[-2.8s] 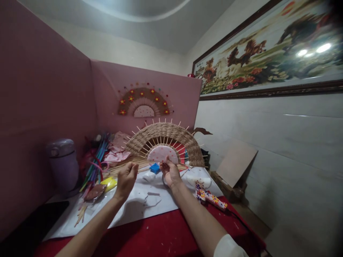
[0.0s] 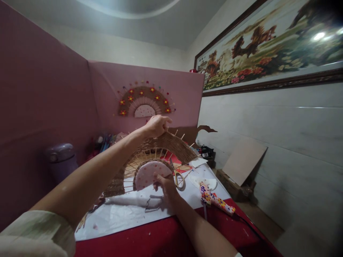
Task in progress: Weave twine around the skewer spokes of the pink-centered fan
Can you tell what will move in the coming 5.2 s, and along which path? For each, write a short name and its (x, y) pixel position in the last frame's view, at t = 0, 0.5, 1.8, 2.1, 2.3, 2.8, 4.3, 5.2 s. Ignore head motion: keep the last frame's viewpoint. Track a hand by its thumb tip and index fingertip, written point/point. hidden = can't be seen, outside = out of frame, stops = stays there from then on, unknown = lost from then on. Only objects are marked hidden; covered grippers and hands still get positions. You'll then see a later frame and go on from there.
woven twine fan with pink center: (150, 158) (150, 158) (164, 151) (152, 171) (148, 178) (148, 179) stops
left hand: (163, 129)/(171, 124) (161, 129)/(170, 124) (150, 168)/(150, 166) (137, 189)/(145, 186) (128, 200)/(141, 198) (126, 198)/(140, 200) (138, 205)/(138, 212) (127, 191)/(132, 195)
right hand: (154, 173)/(154, 176) (153, 173)/(154, 176) (159, 169)/(160, 164) (159, 174)/(157, 170) (161, 177)/(161, 167) (168, 170)/(166, 162) stops

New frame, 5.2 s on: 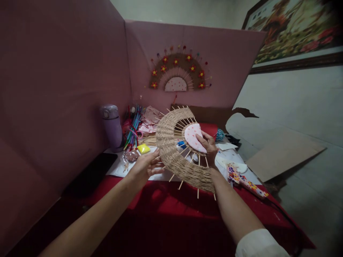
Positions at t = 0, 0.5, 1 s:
woven twine fan with pink center: (181, 145) (179, 146) (178, 130)
left hand: (161, 150)/(164, 154) (163, 140)/(163, 142) (167, 130)/(165, 129)

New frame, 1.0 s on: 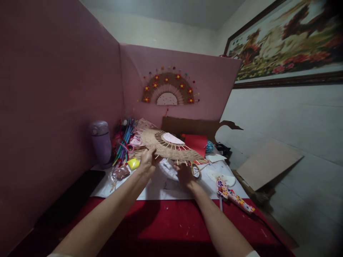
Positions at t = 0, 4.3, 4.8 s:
woven twine fan with pink center: (169, 146) hidden (188, 152)
left hand: (158, 146)/(157, 145) (153, 160)/(154, 165) (172, 154)/(175, 162)

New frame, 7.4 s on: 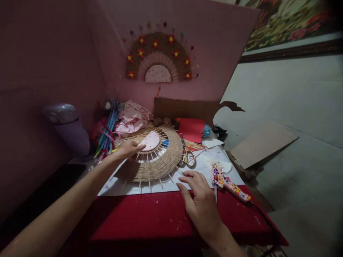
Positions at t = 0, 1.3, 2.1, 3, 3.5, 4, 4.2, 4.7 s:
floral-patterned hot glue gun: (226, 183) (226, 183) (226, 183) (224, 179) (225, 179) (336, 177) (324, 179) (193, 169)
right hand: (182, 183)/(178, 180) (175, 178)/(165, 169) (176, 179)/(165, 169) (224, 183)/(223, 173) (229, 183)/(227, 179) (327, 174)/(322, 176) (307, 181)/(301, 182) (186, 178)/(195, 188)

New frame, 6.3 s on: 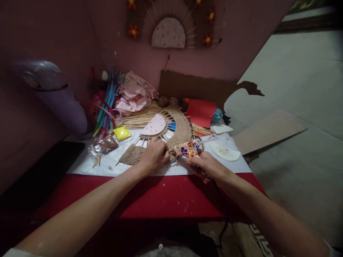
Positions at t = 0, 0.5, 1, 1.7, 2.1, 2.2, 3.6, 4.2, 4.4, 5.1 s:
floral-patterned hot glue gun: (190, 151) (189, 151) (189, 151) (190, 150) (190, 150) (190, 150) (242, 148) (242, 151) (238, 152) (209, 155)
right hand: (187, 160)/(195, 168) (186, 160)/(194, 168) (186, 160)/(193, 167) (186, 160)/(193, 166) (186, 160)/(192, 166) (187, 159)/(193, 166) (232, 153)/(232, 154) (236, 157)/(236, 160) (233, 159)/(236, 157) (205, 164)/(211, 176)

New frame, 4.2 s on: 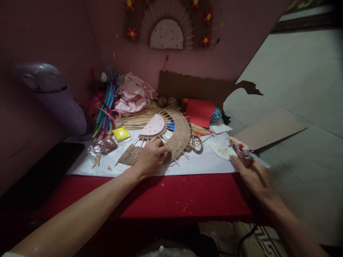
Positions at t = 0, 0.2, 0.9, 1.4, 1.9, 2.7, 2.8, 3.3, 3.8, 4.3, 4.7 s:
floral-patterned hot glue gun: (241, 150) (237, 151) (207, 154) (190, 152) (187, 149) (186, 149) (186, 149) (188, 149) (189, 147) (187, 149) (187, 149)
right hand: (235, 156)/(235, 159) (232, 158)/(235, 156) (203, 163)/(210, 175) (187, 159)/(191, 170) (183, 157)/(186, 164) (182, 157)/(191, 168) (182, 157)/(190, 167) (183, 156)/(189, 165) (184, 155)/(187, 163) (182, 158)/(190, 167) (182, 157)/(188, 165)

